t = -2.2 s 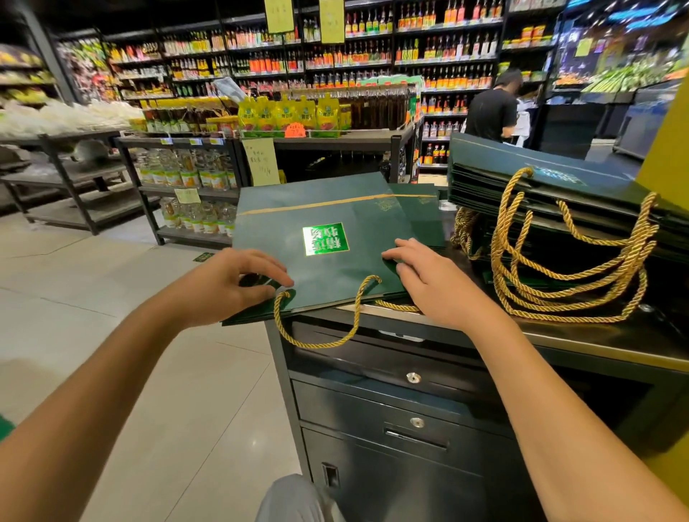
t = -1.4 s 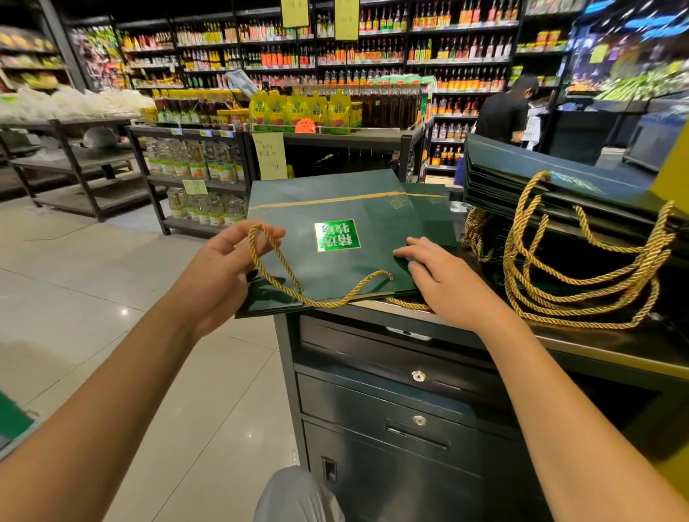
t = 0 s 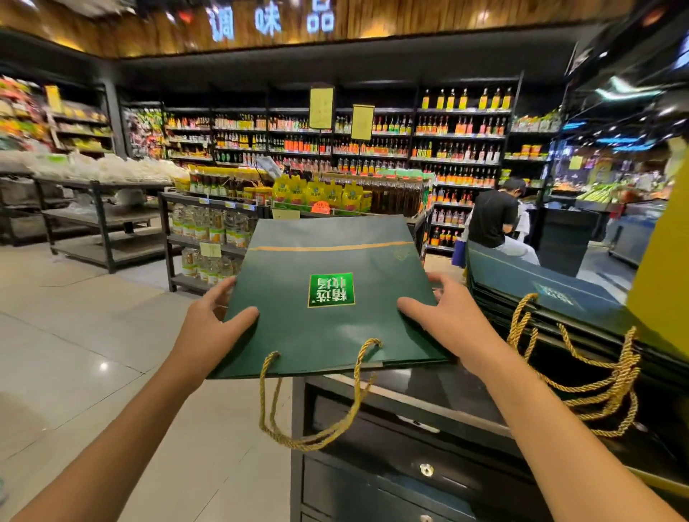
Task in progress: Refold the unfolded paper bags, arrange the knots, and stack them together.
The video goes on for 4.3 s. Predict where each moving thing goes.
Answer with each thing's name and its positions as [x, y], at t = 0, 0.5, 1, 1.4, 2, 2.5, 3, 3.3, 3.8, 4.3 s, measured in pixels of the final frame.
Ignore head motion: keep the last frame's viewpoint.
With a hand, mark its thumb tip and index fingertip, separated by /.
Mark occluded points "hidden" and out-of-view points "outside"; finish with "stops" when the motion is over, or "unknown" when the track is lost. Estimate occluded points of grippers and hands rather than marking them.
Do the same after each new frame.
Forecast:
green paper bag with gold rope handles: [331, 293] [445, 225] [554, 262] [559, 282] [545, 297] [542, 302] [553, 287] stops
left hand: [255, 307]/[238, 273] [357, 219]/[348, 203] [468, 242]/[468, 231] [494, 241]/[477, 235] [529, 300]/[522, 279] [526, 304]/[519, 283] [476, 247]/[477, 250] [374, 259]/[375, 263] [331, 291]/[321, 300] [332, 308]/[322, 304]
right hand: [397, 299]/[415, 275] [520, 240]/[537, 236] [640, 299]/[655, 284] [616, 291]/[622, 282] [558, 308]/[576, 296] [554, 312]/[573, 298] [548, 260]/[542, 263] [426, 235]/[423, 246] [408, 307]/[426, 315] [420, 312]/[446, 303]

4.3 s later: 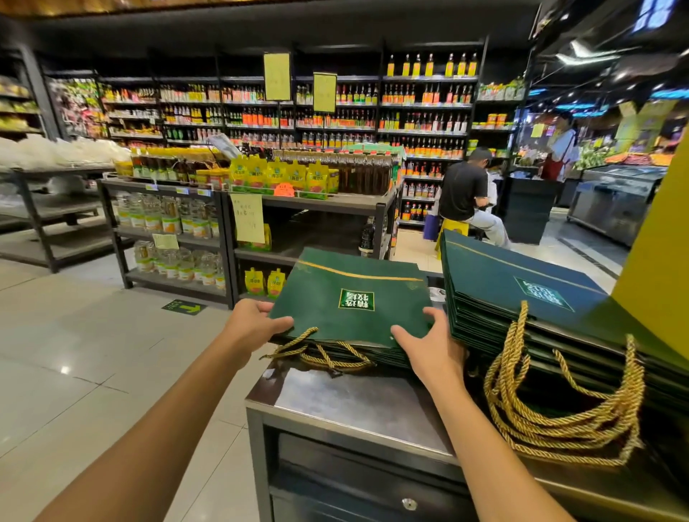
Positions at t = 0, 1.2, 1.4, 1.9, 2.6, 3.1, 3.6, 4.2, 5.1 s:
green paper bag with gold rope handles: [354, 299] [352, 330] [356, 330] [360, 330] [343, 336] [344, 338] [341, 333] stops
left hand: [293, 326]/[282, 319] [309, 379]/[271, 339] [316, 374]/[272, 327] [319, 366]/[288, 328] [272, 372]/[251, 340] [293, 374]/[285, 366] [360, 400]/[359, 362] [365, 395]/[357, 387] [373, 393]/[366, 392]
right hand: [395, 324]/[424, 310] [428, 363]/[419, 361] [419, 372]/[414, 364] [330, 426]/[335, 441] [413, 427]/[414, 444] [415, 394]/[416, 390] [396, 359]/[391, 363] [391, 379]/[386, 380] [396, 377]/[377, 370]

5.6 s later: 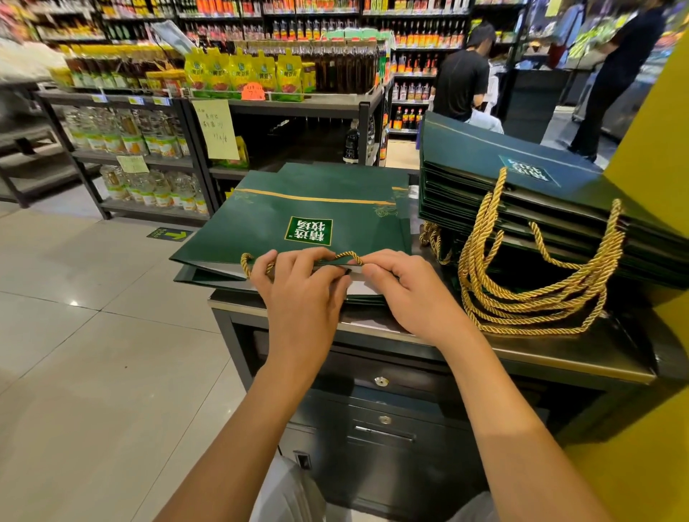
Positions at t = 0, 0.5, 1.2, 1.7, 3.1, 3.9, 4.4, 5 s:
green paper bag with gold rope handles: [307, 227] [308, 230] [300, 231] [297, 218] [266, 243] [285, 246] [281, 247] [294, 246]
left hand: [344, 277]/[340, 273] [329, 308]/[327, 306] [209, 272]/[212, 264] [181, 225]/[213, 222] [183, 270]/[183, 249] [335, 281]/[354, 260] [325, 256]/[331, 258] [275, 233]/[284, 228]
right hand: [369, 265]/[349, 264] [360, 276]/[345, 268] [332, 284]/[342, 257] [325, 248]/[282, 192] [353, 263]/[348, 258] [362, 265]/[352, 243] stops

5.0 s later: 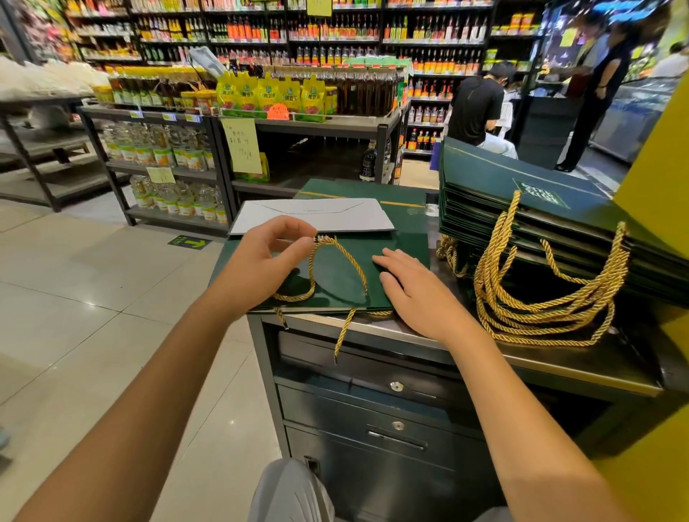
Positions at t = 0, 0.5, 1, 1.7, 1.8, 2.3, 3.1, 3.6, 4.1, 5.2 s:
green paper bag with gold rope handles: [324, 253] [313, 252] [313, 253] [312, 250] [312, 244] [331, 143] [277, 189] [293, 245] [318, 254] [321, 255]
left hand: [309, 240]/[317, 236] [273, 306]/[284, 297] [256, 273]/[265, 276] [228, 271]/[229, 259] [227, 263]/[228, 249] [250, 236]/[266, 230] [217, 255]/[205, 223] [226, 276]/[220, 247] [248, 263]/[240, 239] [307, 261]/[320, 265]
right hand: [384, 273]/[374, 254] [384, 273]/[374, 253] [383, 274]/[373, 255] [325, 308]/[335, 253] [307, 316]/[314, 242] [383, 181]/[369, 171] [356, 249]/[350, 242] [379, 256]/[376, 258] [381, 273]/[372, 254] [386, 275]/[373, 255]

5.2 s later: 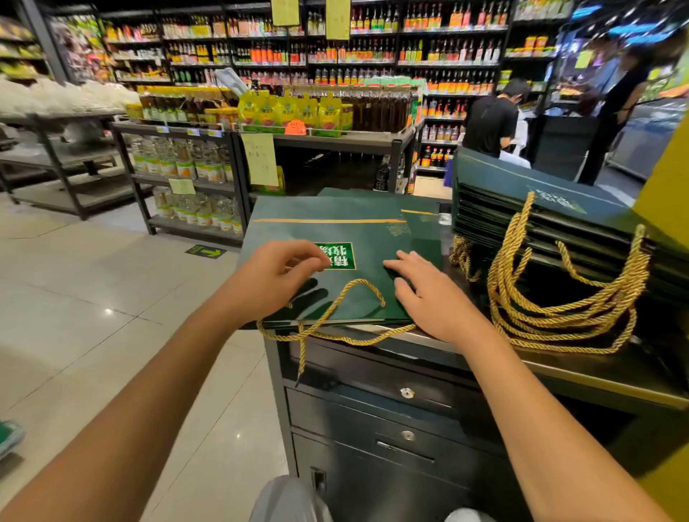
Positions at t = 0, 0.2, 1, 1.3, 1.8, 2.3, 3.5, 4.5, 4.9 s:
green paper bag with gold rope handles: [333, 256] [329, 258] [327, 259] [330, 257] [329, 258] [315, 252] [524, 131] [557, 194] [537, 216]
left hand: [319, 260]/[332, 265] [271, 299]/[295, 299] [251, 239]/[259, 241] [244, 250]/[263, 261] [282, 288]/[260, 257] [260, 295]/[219, 251] [424, 138]/[399, 126] [553, 172]/[541, 158] [534, 217]/[529, 196]
right hand: [397, 278]/[385, 258] [397, 278]/[384, 258] [396, 278]/[383, 258] [395, 278]/[384, 257] [395, 277]/[409, 241] [383, 274]/[420, 225] [617, 153]/[645, 151] [581, 187]/[593, 180] [553, 223]/[572, 205]

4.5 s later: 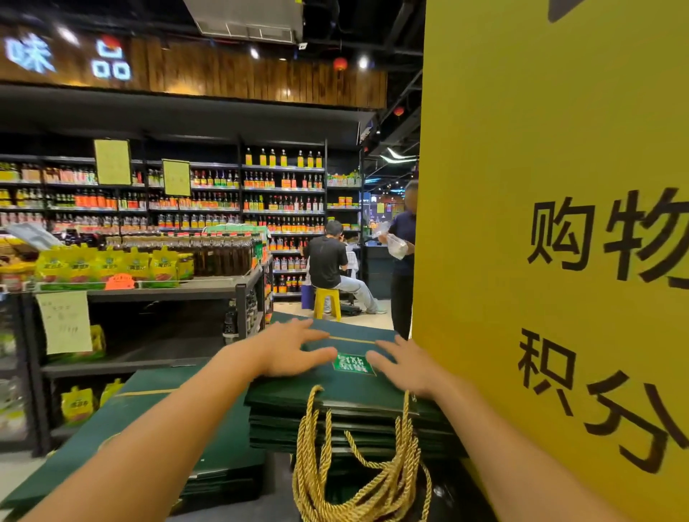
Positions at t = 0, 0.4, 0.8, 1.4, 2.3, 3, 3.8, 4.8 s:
green paper bag with gold rope handles: [350, 361] [345, 377] [344, 378] [351, 365] stops
green paper bag with gold rope handles: [162, 420] [162, 420] [162, 420] [162, 420] [159, 430] [121, 465] outside outside
left hand: [337, 349]/[333, 330] [339, 384]/[335, 357] [337, 382]/[334, 355] [170, 382]/[168, 382] [47, 471]/[18, 517] outside outside outside
right hand: [366, 351]/[377, 336] [358, 381]/[372, 355] [358, 378]/[372, 353] [213, 346]/[233, 354] [190, 453]/[256, 431] [195, 503]/[250, 444] outside outside

